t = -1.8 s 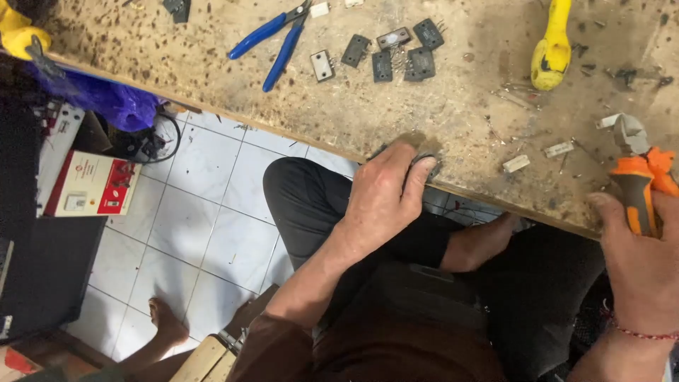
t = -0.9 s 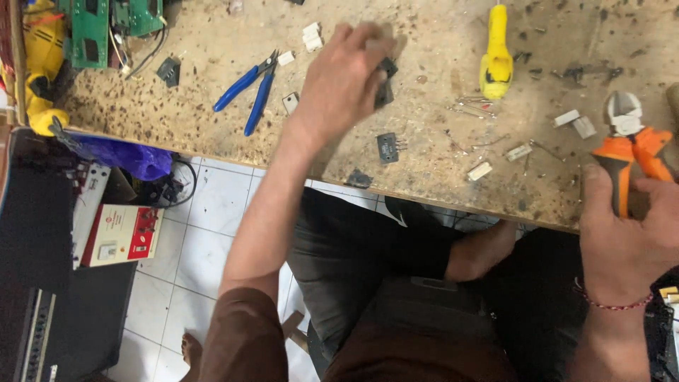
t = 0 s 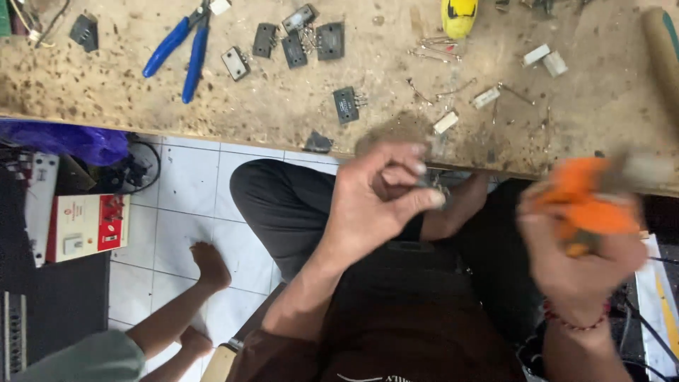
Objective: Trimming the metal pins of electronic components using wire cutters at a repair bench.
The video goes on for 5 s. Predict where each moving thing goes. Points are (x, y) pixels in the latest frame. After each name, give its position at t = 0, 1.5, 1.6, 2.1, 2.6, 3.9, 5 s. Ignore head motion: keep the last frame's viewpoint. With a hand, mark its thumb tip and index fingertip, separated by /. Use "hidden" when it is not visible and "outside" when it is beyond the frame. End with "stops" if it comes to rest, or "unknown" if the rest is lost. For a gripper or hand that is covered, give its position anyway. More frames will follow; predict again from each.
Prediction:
orange-handled wire cutters: (592, 196) (443, 208) (444, 208) (438, 220) (441, 214) (448, 220) (436, 214)
black three-pin power transistor: (430, 186) (383, 198) (384, 197) (386, 197) (388, 193) (391, 197) (393, 197)
left hand: (442, 197)/(424, 155) (398, 203)/(391, 224) (399, 203)/(390, 225) (397, 206)/(398, 224) (400, 202)/(399, 222) (399, 207)/(373, 222) (406, 202)/(409, 203)
right hand: (536, 200)/(546, 191) (431, 233)/(460, 214) (432, 231)/(462, 215) (432, 251)/(431, 241) (429, 246)/(435, 214) (444, 251)/(449, 239) (425, 248)/(423, 216)

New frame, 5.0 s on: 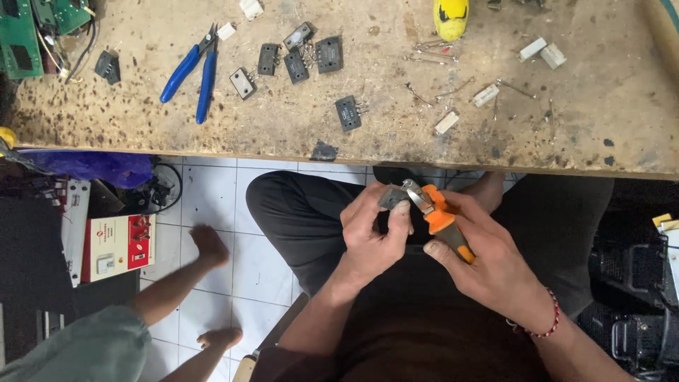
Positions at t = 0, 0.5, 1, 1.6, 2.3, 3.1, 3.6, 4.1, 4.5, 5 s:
orange-handled wire cutters: (437, 212) (431, 212) (427, 214) (453, 207) (445, 232) (437, 219) (425, 227) (473, 203) (457, 208) (438, 214)
black three-pin power transistor: (393, 197) (390, 196) (388, 194) (390, 201) (383, 204) (396, 204) (389, 206) (374, 186) (384, 186) (393, 191)
left hand: (404, 202)/(408, 202) (400, 200)/(403, 205) (398, 201)/(401, 211) (393, 207)/(402, 218) (387, 209)/(387, 207) (395, 203)/(393, 202) (392, 206)/(395, 204) (380, 194)/(388, 204) (390, 193)/(398, 207) (402, 198)/(406, 197)
right hand: (428, 246)/(424, 215) (425, 246)/(418, 216) (417, 244)/(411, 225) (443, 226)/(447, 204) (439, 261)/(428, 246) (431, 254)/(424, 238) (423, 254)/(423, 253) (458, 230)/(470, 222) (443, 234)/(460, 241) (428, 243)/(434, 236)

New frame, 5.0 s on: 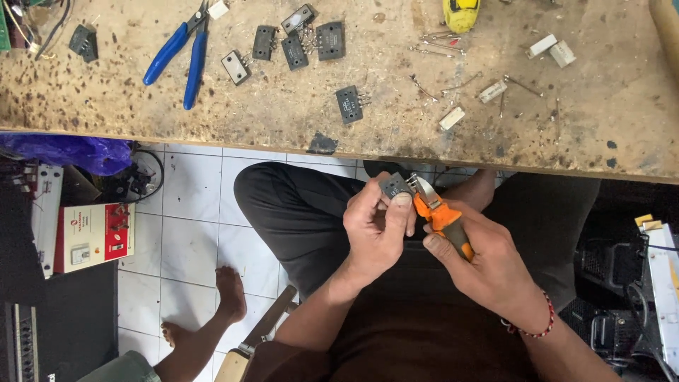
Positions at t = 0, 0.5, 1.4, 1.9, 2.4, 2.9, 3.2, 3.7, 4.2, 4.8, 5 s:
orange-handled wire cutters: (438, 212) (433, 210) (434, 209) (439, 211) (440, 207) (441, 211) (464, 200) (451, 212) (448, 225) stops
black three-pin power transistor: (396, 188) (392, 186) (392, 191) (394, 193) (395, 190) (393, 191) (387, 190) (402, 199) (409, 216) stops
left hand: (405, 195)/(409, 194) (400, 195)/(406, 202) (391, 191)/(395, 212) (395, 192)/(397, 214) (398, 188)/(394, 213) (395, 186)/(392, 210) (387, 183)/(390, 213) (400, 192)/(406, 218) (406, 208)/(411, 234) (411, 207)/(416, 236) (411, 206)/(415, 233)
right hand: (428, 242)/(433, 234) (421, 236)/(422, 224) (426, 237)/(427, 229) (430, 238)/(429, 227) (433, 236)/(432, 222) (430, 237)/(432, 231) (449, 229)/(456, 216) (428, 219)/(445, 211) (428, 224)/(439, 214) (427, 218)/(434, 216) (429, 218)/(437, 220)

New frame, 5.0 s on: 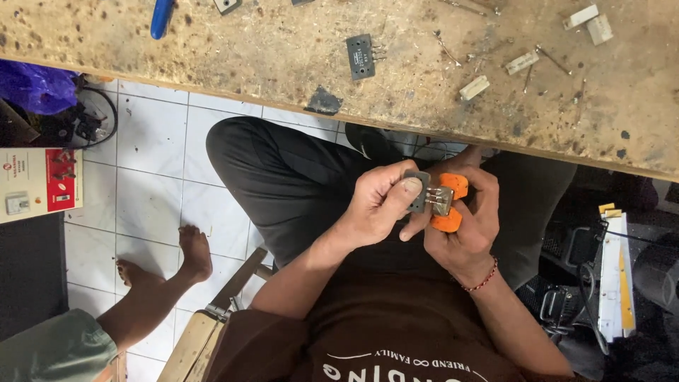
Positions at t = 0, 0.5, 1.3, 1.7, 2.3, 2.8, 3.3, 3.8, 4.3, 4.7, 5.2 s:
orange-handled wire cutters: (448, 202) (456, 196) (442, 209) (432, 215) (437, 217) (440, 215) (449, 210) (450, 206) (446, 203) (459, 192) (434, 187)
black three-pin power transistor: (416, 191) (408, 190) (399, 206) (387, 212) (396, 212) (399, 210) (396, 202) (408, 201) (407, 196) (402, 182) (392, 131)
left hand: (418, 181)/(418, 211) (413, 180)/(410, 208) (401, 195)/(399, 227) (390, 204)/(389, 233) (398, 204)/(395, 232) (399, 204)/(400, 231) (397, 193)/(398, 218) (411, 193)/(409, 219) (408, 188)/(409, 213) (398, 176)/(402, 203) (400, 137)/(393, 157)
right hand: (428, 195)/(436, 197) (443, 194)/(437, 183) (433, 210)/(436, 172) (423, 208)/(420, 179) (429, 209)/(425, 194) (432, 207)/(432, 198) (445, 203)/(438, 176) (443, 199)/(438, 180) (442, 198)/(431, 191) (446, 200)/(437, 199) (428, 210)/(424, 211)

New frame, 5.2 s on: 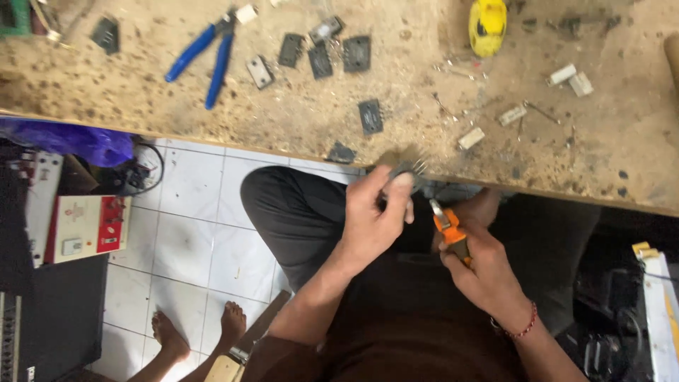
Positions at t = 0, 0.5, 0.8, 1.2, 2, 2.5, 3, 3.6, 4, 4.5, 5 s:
orange-handled wire cutters: (449, 226) (428, 238) (418, 240) (417, 240) (452, 227) (483, 226) (477, 217) (471, 219) (461, 227) (456, 234) (479, 220)
black three-pin power transistor: (401, 176) (412, 118) stops
black three-pin power transistor: (358, 53) (358, 53) (358, 53) (357, 69) (419, 173) (429, 204) (424, 196) stops
left hand: (407, 181)/(403, 198) (398, 95)/(398, 111) (347, 68)/(378, 20) (355, 78)/(375, 66) (421, 190)/(411, 172) (443, 219)/(433, 196) (436, 211)/(427, 193) (437, 210)/(428, 194) (428, 205)/(424, 196) stops
right hand: (445, 249)/(440, 249) (429, 260)/(432, 261) (419, 258)/(416, 246) (418, 259)/(417, 248) (443, 253)/(429, 237) (464, 231)/(483, 215) (471, 223)/(486, 214) (470, 220)/(479, 230) (457, 236)/(458, 241) (452, 258)/(442, 251) (474, 224)/(476, 221)

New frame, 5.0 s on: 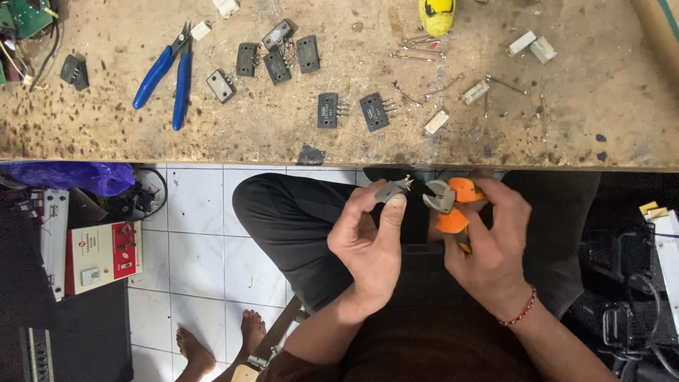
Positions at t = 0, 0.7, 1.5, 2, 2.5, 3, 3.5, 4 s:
orange-handled wire cutters: (455, 205) (443, 205) (438, 204) (433, 210) (431, 217) (425, 214) stops
left hand: (399, 196)/(391, 190) (409, 200)/(400, 193) (385, 190)/(387, 193) (400, 195)/(399, 194) (391, 197)/(391, 194) stops
right hand: (451, 209)/(452, 206) (444, 208)/(449, 215) (439, 232)/(433, 225) (432, 236)/(425, 236) (426, 244)/(420, 241) (432, 236)/(424, 233) stops

